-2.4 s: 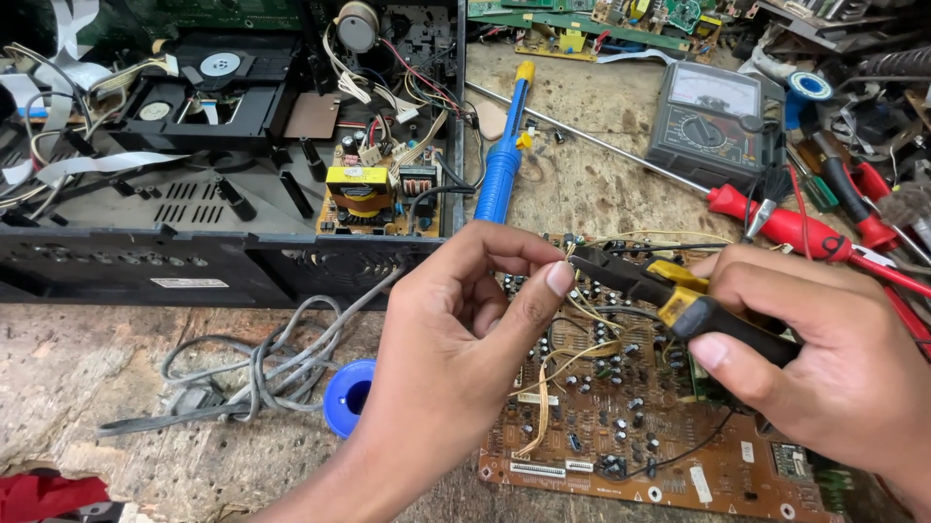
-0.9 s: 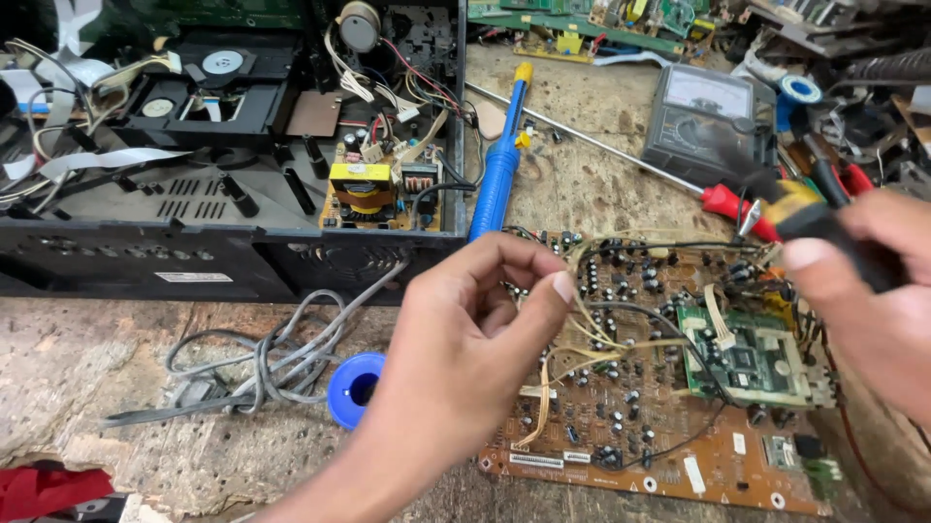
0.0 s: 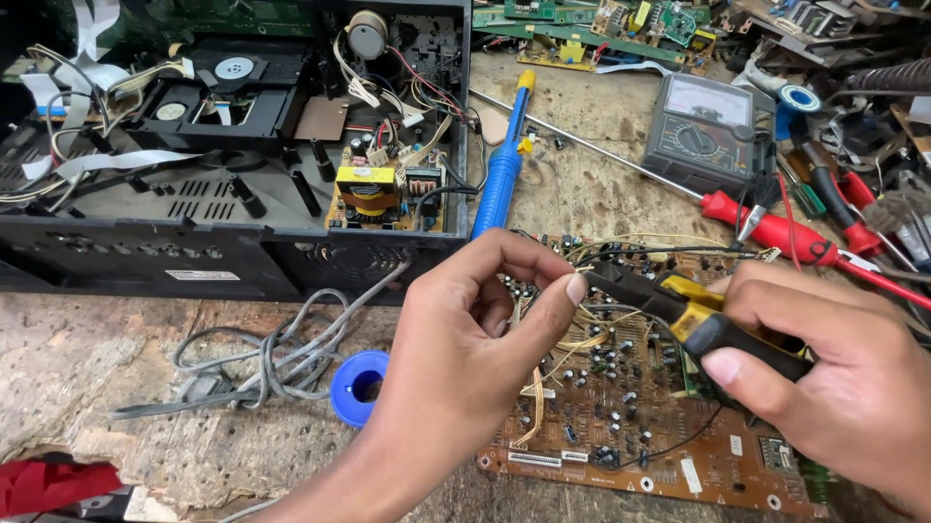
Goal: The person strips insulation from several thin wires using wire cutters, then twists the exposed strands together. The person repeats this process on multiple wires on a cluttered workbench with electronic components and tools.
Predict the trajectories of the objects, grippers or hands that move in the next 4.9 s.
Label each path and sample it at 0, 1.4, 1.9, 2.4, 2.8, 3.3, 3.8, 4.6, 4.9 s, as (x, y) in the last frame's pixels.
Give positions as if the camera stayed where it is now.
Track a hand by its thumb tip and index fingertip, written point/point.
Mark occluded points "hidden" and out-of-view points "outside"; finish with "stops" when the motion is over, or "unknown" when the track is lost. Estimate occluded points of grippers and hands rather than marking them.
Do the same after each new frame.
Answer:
yellow and black wire cutters: (692, 318) (683, 317) (679, 302) (714, 278) (737, 263) (772, 254) (715, 320) (704, 318) (703, 320)
thin pale yellow wire: (577, 276) (573, 281) (564, 258) (591, 281) (613, 299) (588, 291) stops
left hand: (577, 288)/(571, 290) (570, 287)/(569, 299) (564, 264)/(567, 269) (644, 351)/(643, 354) (611, 315)/(607, 319) (583, 301)/(588, 300) (584, 294)/(582, 291) stops
right hand: (704, 344)/(745, 365) (700, 345)/(748, 370) (698, 326)/(727, 358) unknown

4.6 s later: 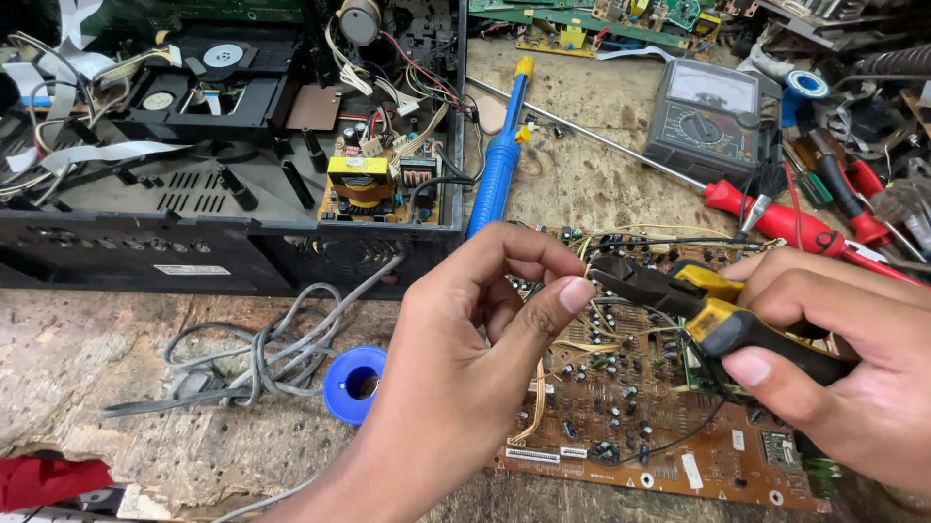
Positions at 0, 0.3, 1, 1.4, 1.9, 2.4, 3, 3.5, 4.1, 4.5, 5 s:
yellow and black wire cutters: (707, 309) (705, 312) (719, 318) (716, 317) (712, 313) (711, 314) (726, 320) (737, 316) (722, 315) (707, 319) (699, 315)
thin pale yellow wire: (586, 275) (585, 276) (593, 278) (593, 275) (591, 273) (589, 272) (596, 281) (594, 293) (583, 272) (580, 287) (578, 283)
left hand: (583, 289)/(580, 287) (585, 289)/(576, 288) (589, 296)/(585, 294) (587, 294)/(587, 297) (585, 291)/(585, 290) (586, 290)/(585, 291) (592, 296)/(587, 304) (590, 302)/(587, 312) (581, 290)/(580, 287) (581, 300)/(570, 307) (577, 297)/(566, 313)
right hand: (733, 346)/(748, 360) (732, 348)/(745, 364) (742, 354)/(775, 372) (743, 352)/(759, 364) (739, 350)/(750, 357) (739, 350)/(748, 360) (752, 363)/(786, 373) (770, 355)/(793, 356) (746, 351)/(765, 358) (732, 358)/(741, 360) (726, 355)/(735, 362)

